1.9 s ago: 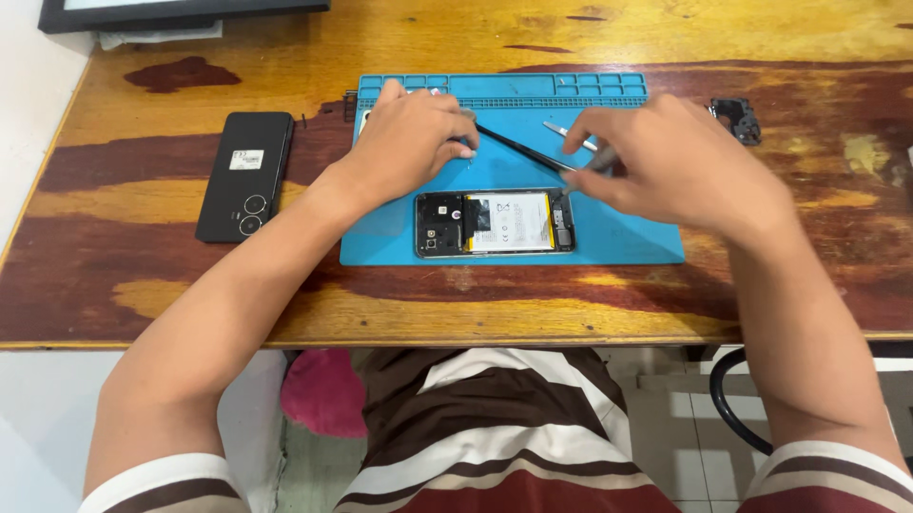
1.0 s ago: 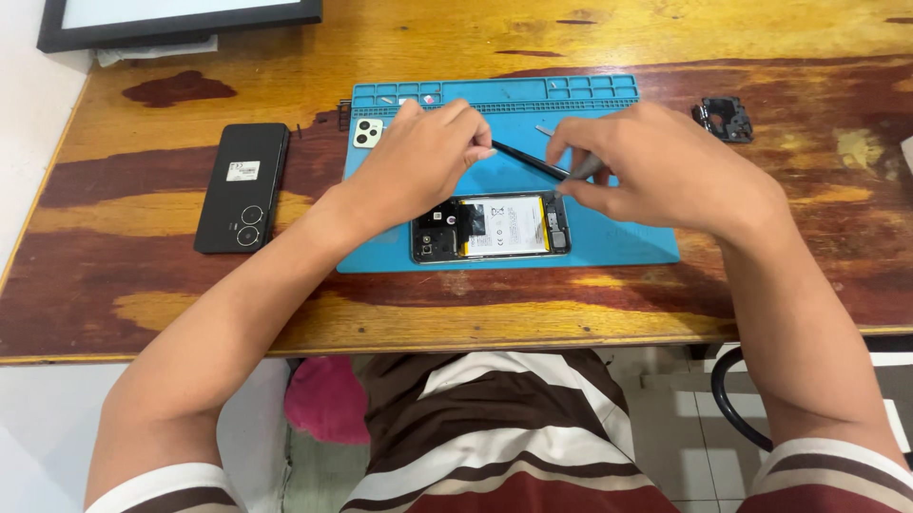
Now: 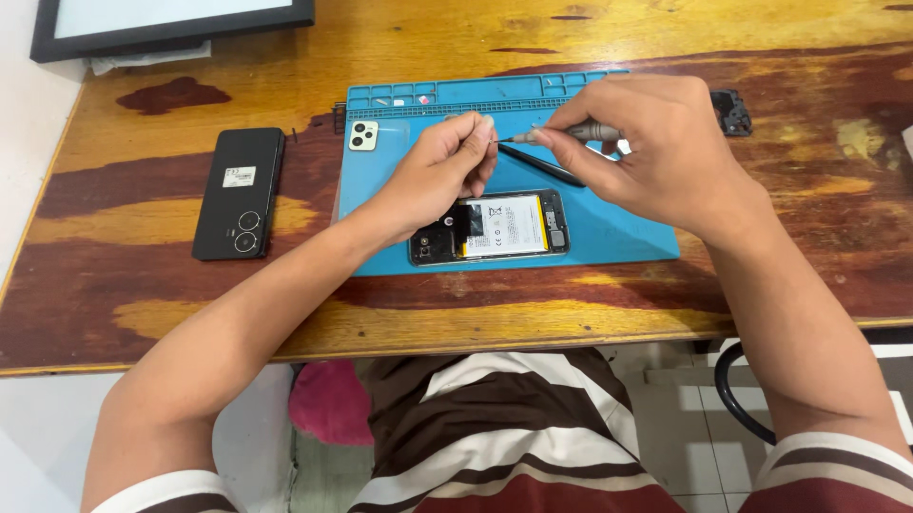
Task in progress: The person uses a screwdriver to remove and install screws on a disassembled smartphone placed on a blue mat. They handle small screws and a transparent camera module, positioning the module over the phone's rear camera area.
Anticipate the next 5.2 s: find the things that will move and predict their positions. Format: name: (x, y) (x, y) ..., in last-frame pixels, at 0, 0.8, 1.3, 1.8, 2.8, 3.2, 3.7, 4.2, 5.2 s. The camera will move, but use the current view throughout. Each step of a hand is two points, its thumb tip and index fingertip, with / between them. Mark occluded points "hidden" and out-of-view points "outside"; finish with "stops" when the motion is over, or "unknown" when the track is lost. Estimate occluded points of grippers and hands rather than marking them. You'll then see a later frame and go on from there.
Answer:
grey precision screwdriver: (578, 134) (595, 138) (601, 173) (597, 175) (584, 196) (584, 186) (577, 191) (582, 194) (573, 191)
left hand: (490, 123)/(492, 159) (513, 155)/(513, 167) (549, 277)/(550, 229) (548, 275)/(551, 224) (546, 268)/(550, 220) (432, 154)/(450, 138) (454, 183)/(449, 167) (456, 175)/(452, 165) (511, 160)/(511, 180)
right hand: (543, 137)/(561, 126) (555, 144)/(567, 135) (581, 198)/(586, 185) (578, 197)/(579, 184) (583, 217)/(548, 202) (568, 208)/(551, 162) (572, 214)/(554, 174) (574, 214)/(541, 180) (561, 214)/(536, 176)

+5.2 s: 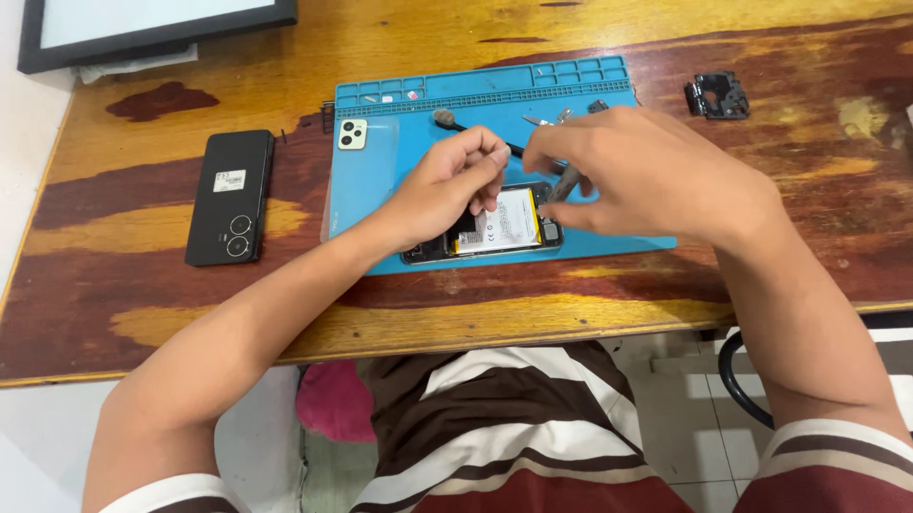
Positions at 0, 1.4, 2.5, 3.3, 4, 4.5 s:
grey precision screwdriver: (566, 182) (566, 188) (550, 130) (580, 120) (567, 86) (517, 120)
left hand: (504, 154)/(505, 173) (397, 38)/(402, 73) (475, 103)/(480, 133) (480, 121)/(488, 135) (481, 127)/(485, 134) (459, 184)/(463, 173)
right hand: (555, 207)/(528, 169) (556, 208)/(540, 183) (530, 137)/(537, 123) (540, 128)/(573, 105) (555, 106)/(640, 53) (515, 139)/(554, 87)

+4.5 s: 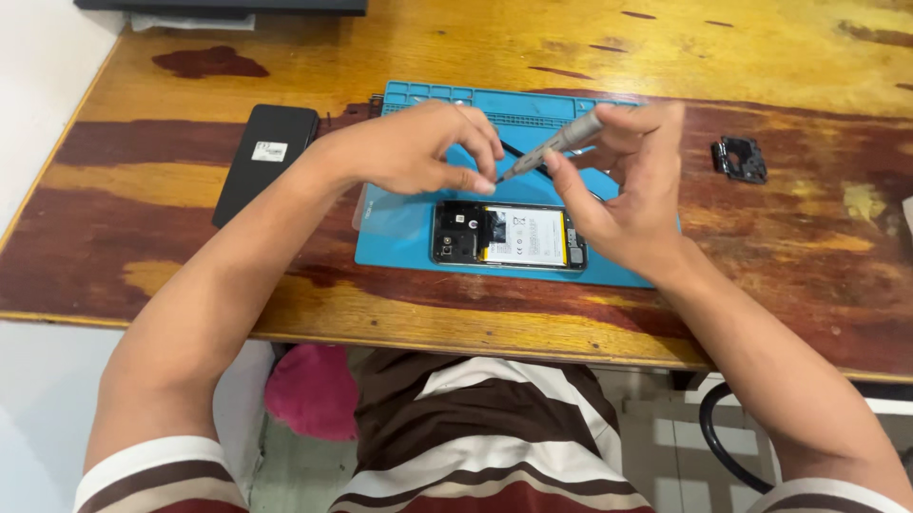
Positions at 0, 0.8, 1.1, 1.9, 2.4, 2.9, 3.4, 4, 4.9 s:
grey precision screwdriver: (559, 144) (524, 178) (513, 181) (504, 195) (498, 194) (492, 206) (528, 167) (590, 106) (593, 110)
left hand: (486, 195)/(491, 186) (475, 230)/(485, 223) (468, 222)/(483, 218) (494, 176)/(492, 162) (496, 173)/(495, 157) (489, 162)/(491, 153) (496, 170)/(489, 158) (488, 162)/(483, 152) (501, 131)/(488, 125)
right hand: (552, 161)/(602, 120) (525, 193)/(552, 152) (522, 199)/(540, 169) (509, 218)/(517, 178) (510, 220)/(515, 176) (503, 236)/(502, 183) (520, 194)/(545, 150) (578, 122)/(620, 71) (578, 128)/(628, 74)

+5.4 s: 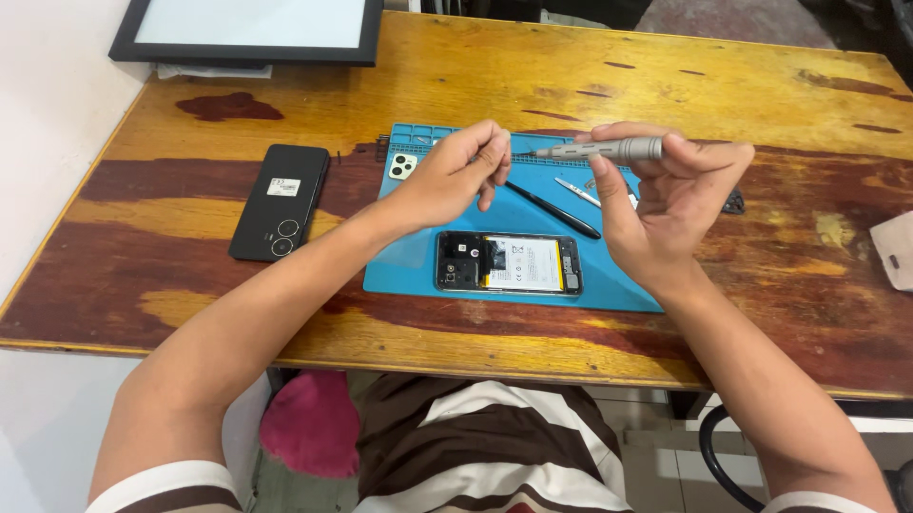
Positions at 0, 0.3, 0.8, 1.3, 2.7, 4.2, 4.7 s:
grey precision screwdriver: (599, 150) (591, 153) (591, 153) (599, 154) (457, 210) (449, 228) (453, 230)
left hand: (508, 139)/(500, 170) (511, 146)/(507, 178) (513, 143)/(509, 176) (530, 168)/(526, 189) (435, 296)/(449, 261) (493, 201)/(486, 195) (453, 153)/(439, 153)
right hand: (595, 160)/(665, 154) (588, 165)/(656, 152) (590, 163)/(658, 152) (596, 168)/(657, 147) (458, 222)/(466, 188) (465, 231)/(481, 217) (456, 241)/(476, 214)

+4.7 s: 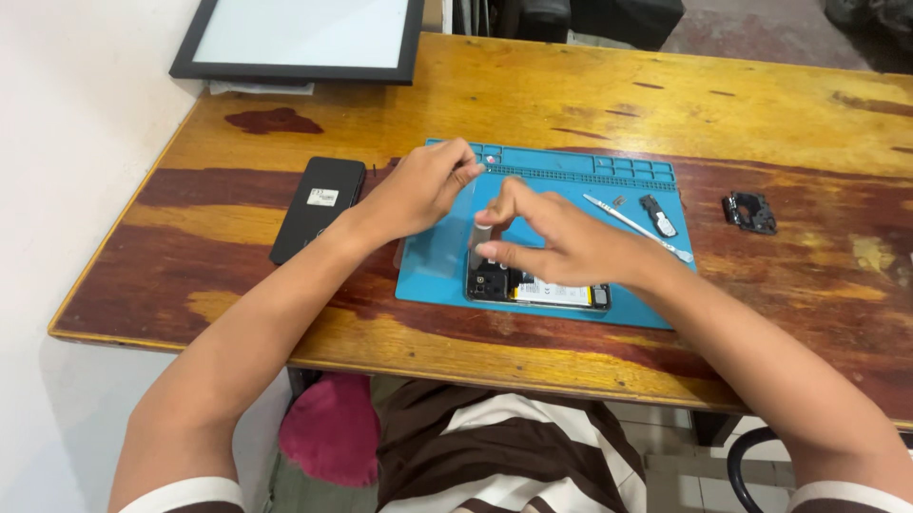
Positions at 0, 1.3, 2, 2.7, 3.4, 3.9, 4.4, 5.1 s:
grey precision screwdriver: (481, 242) (539, 155) (538, 149) (536, 148) (530, 149) (540, 139) (499, 191) (487, 206)
left hand: (482, 168)/(468, 167) (492, 157)/(489, 182) (490, 156)/(488, 192) (490, 157)/(490, 192) (487, 147)/(489, 181) (497, 162)/(492, 186) (469, 262)/(478, 247) (468, 275)/(477, 256)
right hand: (484, 253)/(504, 227) (532, 170)/(568, 136) (532, 158)/(573, 123) (530, 159)/(568, 130) (527, 168)/(562, 133) (535, 152)/(580, 125) (499, 203)/(518, 164) (489, 222)/(498, 184)

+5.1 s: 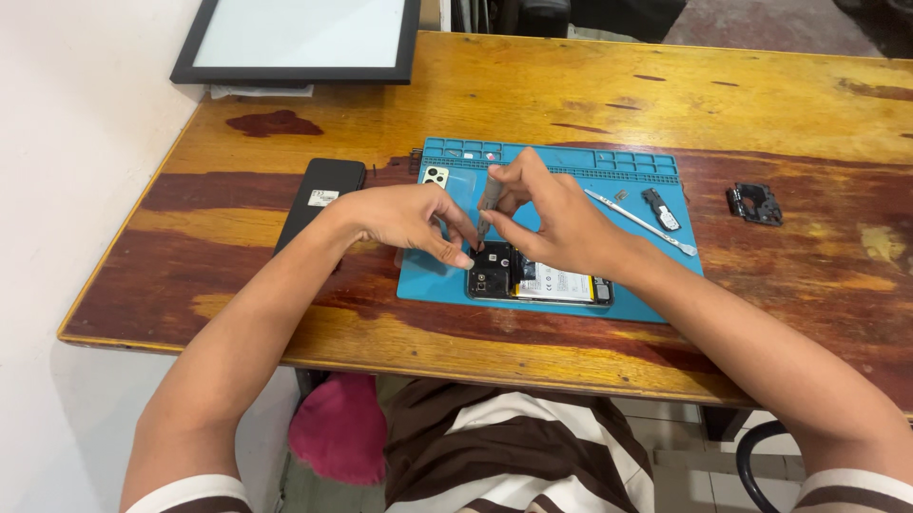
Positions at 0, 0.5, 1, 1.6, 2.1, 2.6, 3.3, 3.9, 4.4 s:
grey precision screwdriver: (488, 204) (483, 213) (479, 215) (478, 218) (478, 218) (473, 213) (480, 221) (475, 231) (461, 235)
left hand: (470, 273)/(480, 253) (468, 278)/(482, 254) (468, 231)/(481, 215) (454, 193)/(459, 181) (452, 194)/(455, 183) (458, 193)/(452, 185) (441, 169)/(449, 153) (464, 205)/(455, 150) (450, 207)/(443, 150)
right hand: (490, 220)/(498, 182) (489, 231)/(493, 201) (481, 235)/(492, 208) (478, 243)/(490, 204) (481, 239)/(490, 205) (467, 241)/(479, 194) (477, 246)/(492, 202) (480, 253)/(474, 211) (459, 255)/(450, 217)

